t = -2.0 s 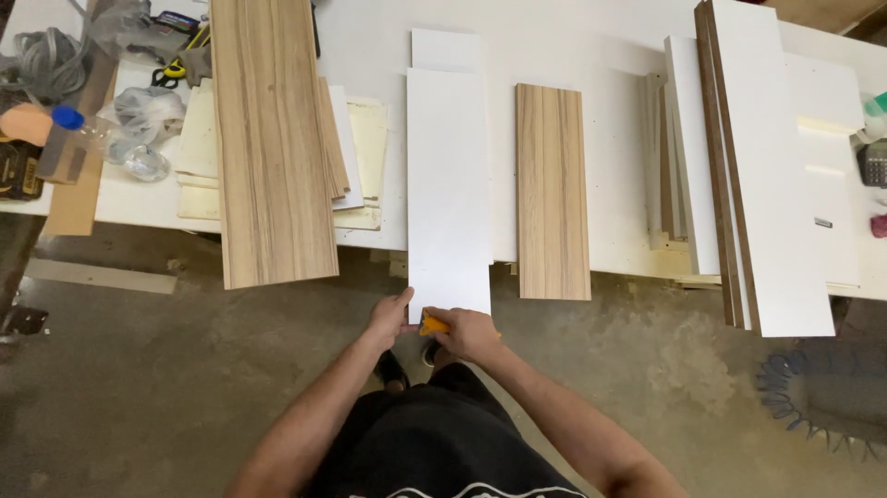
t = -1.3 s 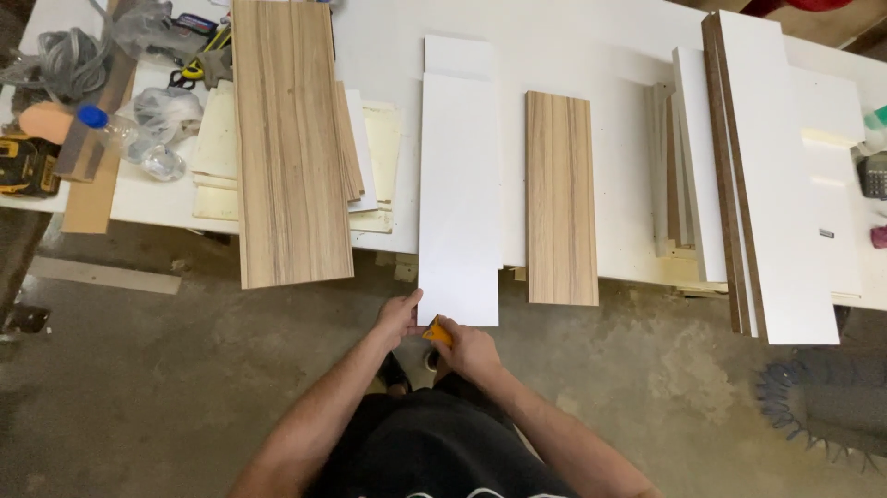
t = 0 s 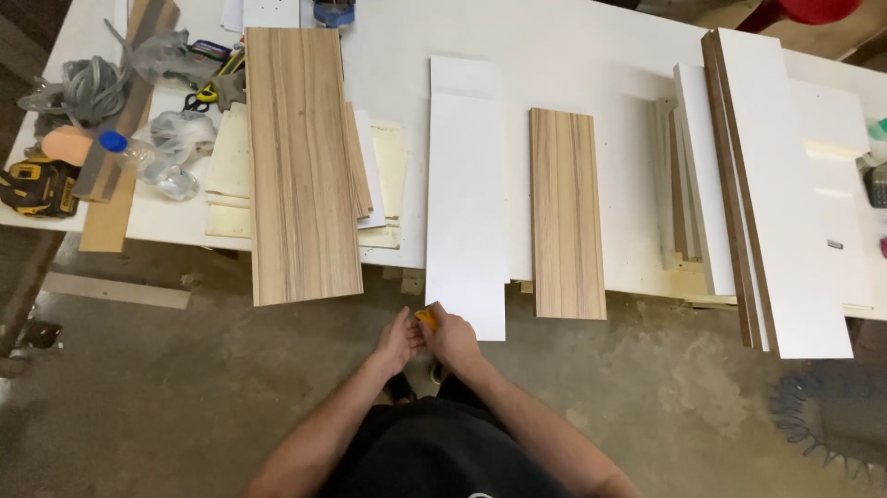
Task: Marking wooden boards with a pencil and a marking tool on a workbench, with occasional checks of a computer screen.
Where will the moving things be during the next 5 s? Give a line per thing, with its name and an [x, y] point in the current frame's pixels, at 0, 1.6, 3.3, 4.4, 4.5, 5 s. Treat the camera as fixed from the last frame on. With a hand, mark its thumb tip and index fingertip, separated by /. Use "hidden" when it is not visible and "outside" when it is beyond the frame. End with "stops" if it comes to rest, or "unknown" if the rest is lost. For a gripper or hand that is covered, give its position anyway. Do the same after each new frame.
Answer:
yellow plastic scraper: [427, 320] [450, 162] [436, 137] [442, 145] [434, 111] [421, 100]
left hand: [409, 304]/[427, 320] [414, 281]/[413, 280] [364, 305]/[363, 301] [440, 151]/[429, 133] [427, 116]/[424, 105] [414, 100]/[421, 95]
right hand: [422, 325]/[430, 315] [442, 169]/[457, 156] [429, 138]/[450, 128] [460, 177]/[454, 186] [453, 178]/[454, 184] [450, 176]/[453, 185]

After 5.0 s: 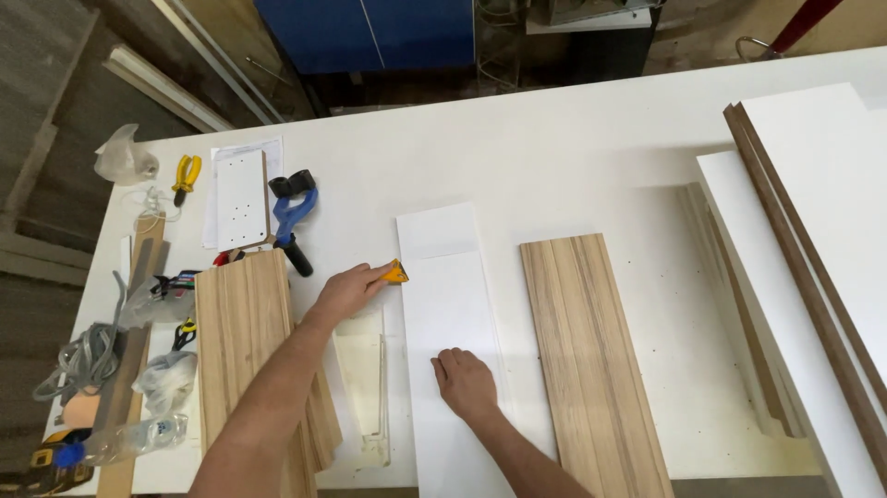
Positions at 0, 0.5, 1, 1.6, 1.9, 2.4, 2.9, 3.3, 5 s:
yellow plastic scraper: [392, 274] [408, 266] [435, 260] [429, 261] [456, 259] [459, 259] [450, 256] [424, 399] hidden
white laminated board: [455, 389] [455, 389] [455, 389] [455, 389] [455, 389] [455, 389] [455, 389] [455, 389] [468, 427]
left hand: [383, 280]/[393, 266] [402, 272]/[413, 258] [425, 264]/[437, 251] [417, 265]/[431, 252] [446, 264]/[459, 250] [449, 263]/[462, 249] [444, 272]/[441, 245] [428, 414]/[413, 391] unknown
right hand: [436, 361]/[443, 368] [435, 362]/[444, 367] [434, 362]/[443, 367] [433, 360]/[441, 366] [433, 359]/[442, 365] [434, 360]/[442, 365] [435, 360]/[446, 364] [413, 315]/[422, 278] outside

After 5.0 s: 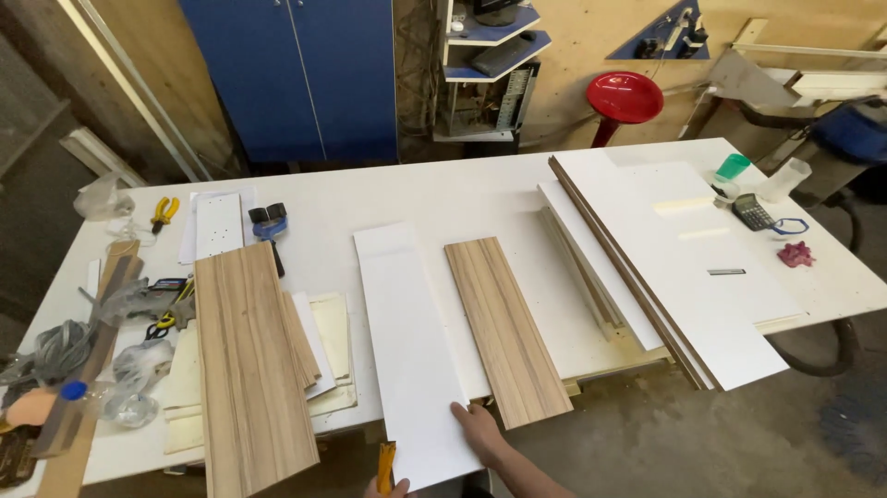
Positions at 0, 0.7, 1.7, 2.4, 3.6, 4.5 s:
yellow plastic scraper: hidden [424, 447] [485, 398] [477, 398] [426, 420] [402, 450]
white laminated board: [419, 367] [519, 334] [514, 322] stops
right hand: [458, 405]/[461, 414] [578, 356]/[572, 381] [490, 406]/[477, 390] [479, 405]/[466, 392] [434, 424]/[423, 408] [405, 460]/[394, 435]

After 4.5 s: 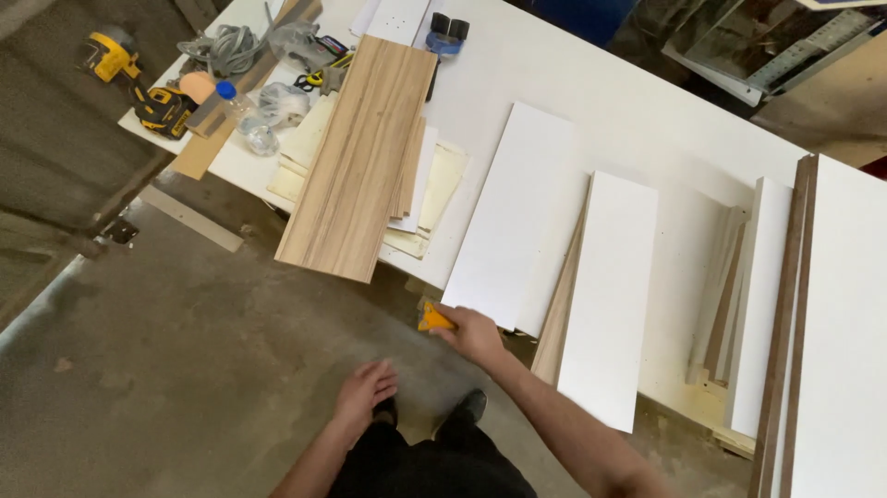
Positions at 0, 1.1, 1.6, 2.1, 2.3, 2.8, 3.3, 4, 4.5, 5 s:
yellow plastic scraper: [435, 320] [504, 335] [521, 287] [547, 215] [557, 188] [571, 142] [584, 122] [586, 121] [573, 114] [569, 110]
left hand: [387, 357]/[389, 360] [410, 331]/[399, 334] [481, 290]/[478, 270] [504, 274]/[501, 235] stops
right hand: [433, 329]/[436, 303] [502, 336]/[516, 334] [513, 287]/[527, 288] [546, 214]/[554, 214] [555, 188]/[562, 190] [571, 140]/[573, 144] [588, 125]/[584, 120] [592, 121]/[582, 117] [580, 114]/[570, 111] [571, 108]/[562, 107]

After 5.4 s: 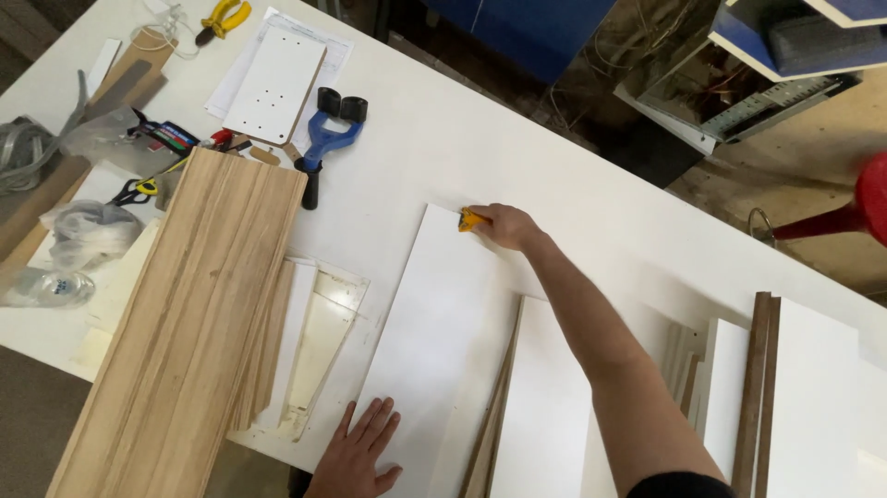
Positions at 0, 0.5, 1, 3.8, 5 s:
yellow plastic scraper: [471, 220] [467, 220] [413, 275] hidden outside
white laminated board: [421, 354] [421, 354] [421, 354] [424, 358] [392, 465]
left hand: [404, 465]/[400, 415] [404, 464]/[400, 414] [405, 457]/[401, 414] outside/[353, 474] outside
right hand: [477, 221]/[468, 211] [474, 223]/[466, 209] [418, 285]/[413, 253] [481, 245]/[501, 234] outside

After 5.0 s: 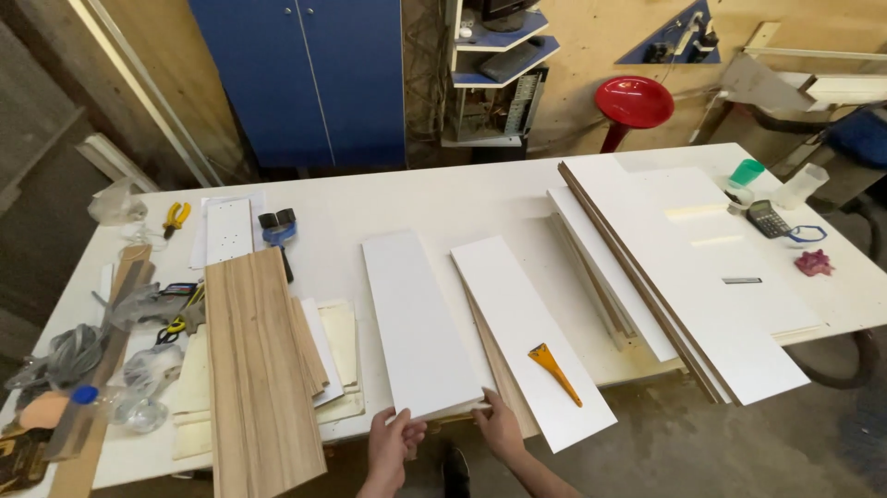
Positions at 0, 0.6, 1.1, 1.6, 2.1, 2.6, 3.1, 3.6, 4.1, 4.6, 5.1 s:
yellow plastic scraper: [552, 369] [552, 369] [552, 369] [552, 369] [546, 360] [503, 472] [490, 467] [469, 396] [444, 317] [426, 264] [410, 249]
white laminated board: [419, 321] [370, 267] [420, 322] [429, 357] [420, 359] [417, 353] [417, 353] [420, 353] [422, 362] [420, 377] [420, 374]
left hand: [405, 408]/[400, 408] [308, 280]/[322, 267] [398, 393]/[401, 417] [404, 398]/[409, 430] [405, 393]/[399, 416] [412, 409]/[409, 424] [416, 409]/[404, 429] [418, 404]/[406, 427] [412, 413]/[416, 433] [411, 431]/[413, 453] [413, 428]/[416, 448]
right hand: [474, 410]/[484, 388] [420, 273]/[419, 267] [451, 240]/[442, 253] [485, 424]/[473, 439] [549, 369]/[556, 366] [503, 483]/[509, 463] [486, 475]/[498, 461] [463, 403]/[475, 391] [445, 319]/[450, 314] [430, 265]/[429, 264] [417, 248]/[407, 252]

